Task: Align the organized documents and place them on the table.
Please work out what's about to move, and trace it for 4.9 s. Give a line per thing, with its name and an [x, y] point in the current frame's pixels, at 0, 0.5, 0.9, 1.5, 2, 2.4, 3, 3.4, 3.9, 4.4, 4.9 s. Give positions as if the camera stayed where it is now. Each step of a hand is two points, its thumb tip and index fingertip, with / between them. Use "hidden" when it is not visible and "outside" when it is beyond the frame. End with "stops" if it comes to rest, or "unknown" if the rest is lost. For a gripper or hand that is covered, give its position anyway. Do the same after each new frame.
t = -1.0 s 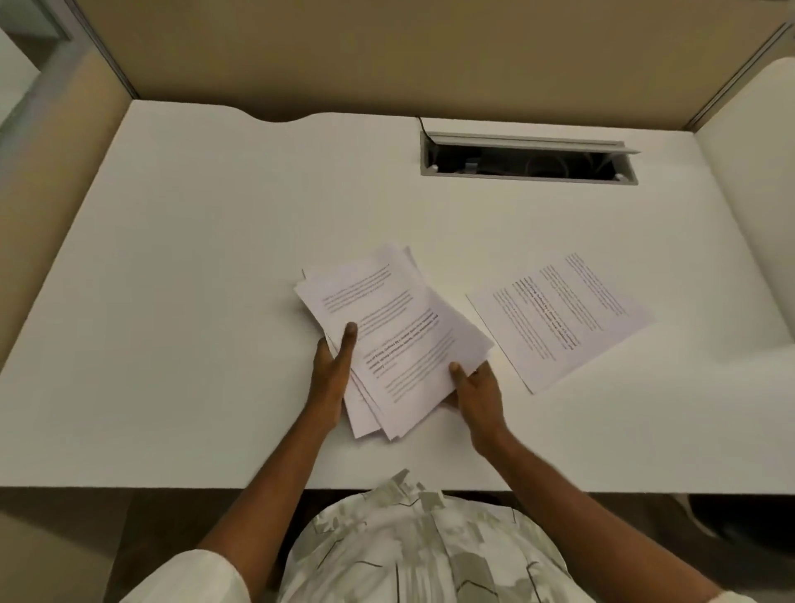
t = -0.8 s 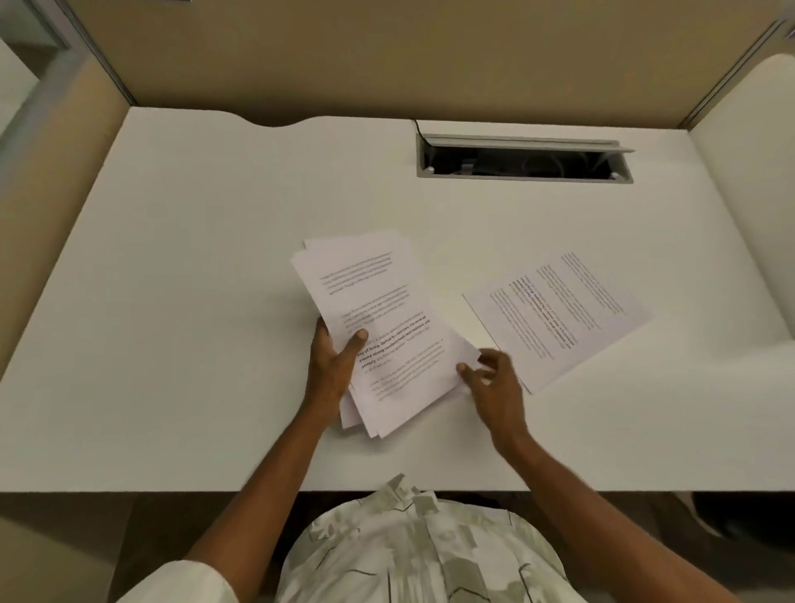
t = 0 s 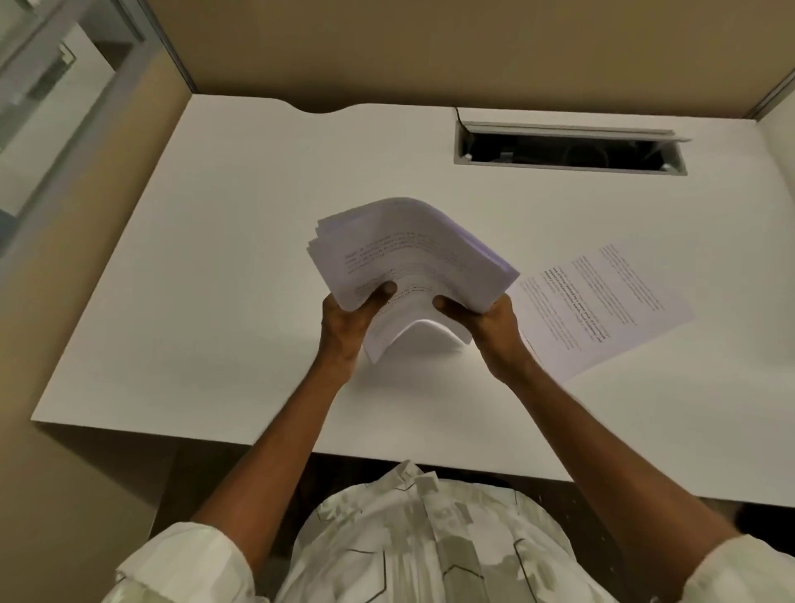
stack of printed papers: [412, 276] [430, 295] [413, 296] [413, 344] [428, 359] [446, 293] [429, 275] [426, 283] [429, 276] [401, 248] [436, 256]
single printed sheet: [594, 307] [594, 307] [589, 299] [556, 297] [429, 330] [450, 288] hidden hidden hidden hidden hidden
left hand: [395, 283]/[379, 263] [400, 294]/[388, 268] [389, 287]/[385, 275] [387, 317]/[385, 312] [384, 295]/[406, 312] [411, 295]/[410, 275] [402, 273]/[397, 244] [391, 279]/[394, 260] [391, 277]/[394, 260] [393, 273]/[388, 255] [353, 246]/[354, 230]
right hand: [436, 300]/[447, 266] [464, 305]/[469, 279] [511, 343]/[545, 311] [510, 344]/[509, 337] [449, 410]/[446, 402] [490, 309]/[528, 277] [450, 291]/[466, 264] [446, 305]/[457, 276] [447, 305]/[456, 281] [435, 303]/[445, 284] [502, 291]/[504, 273]

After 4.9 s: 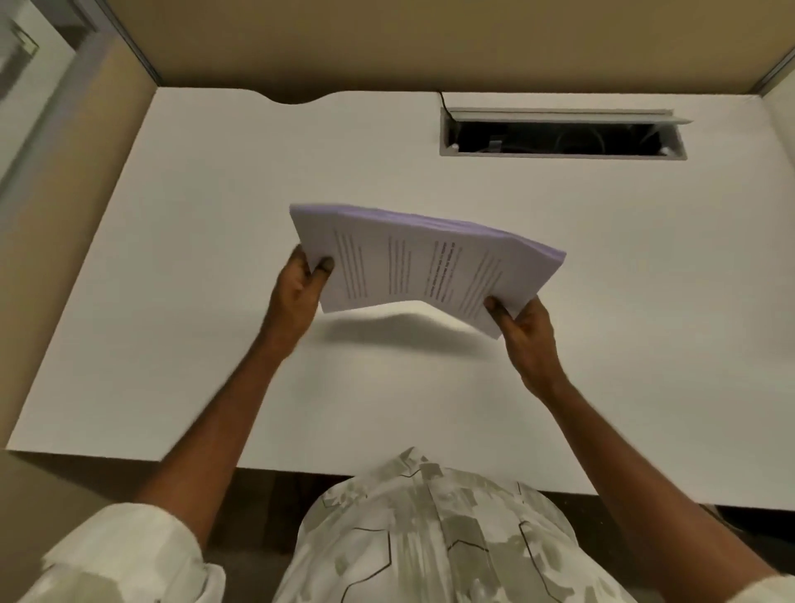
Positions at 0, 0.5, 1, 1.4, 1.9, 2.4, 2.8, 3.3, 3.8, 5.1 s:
stack of printed papers: [420, 266] [438, 278] [428, 299] [394, 305] [388, 284] [388, 230] [388, 217] [376, 205] [380, 154] [368, 137]
left hand: [331, 259]/[331, 241] [349, 309]/[345, 284] [336, 279]/[340, 282] [324, 246]/[329, 256] [324, 289]/[327, 280] [325, 239]/[319, 234] [325, 235]/[321, 220] [314, 196]/[309, 191] [333, 140]/[329, 140] [324, 116]/[318, 107]
right hand: [491, 300]/[494, 281] [512, 317]/[514, 289] [539, 281]/[585, 240] [447, 261]/[438, 257] [440, 257]/[433, 252] [444, 235]/[438, 227] [453, 246]/[444, 236] [429, 216]/[430, 209] [418, 157]/[428, 159] [407, 137]/[418, 122]

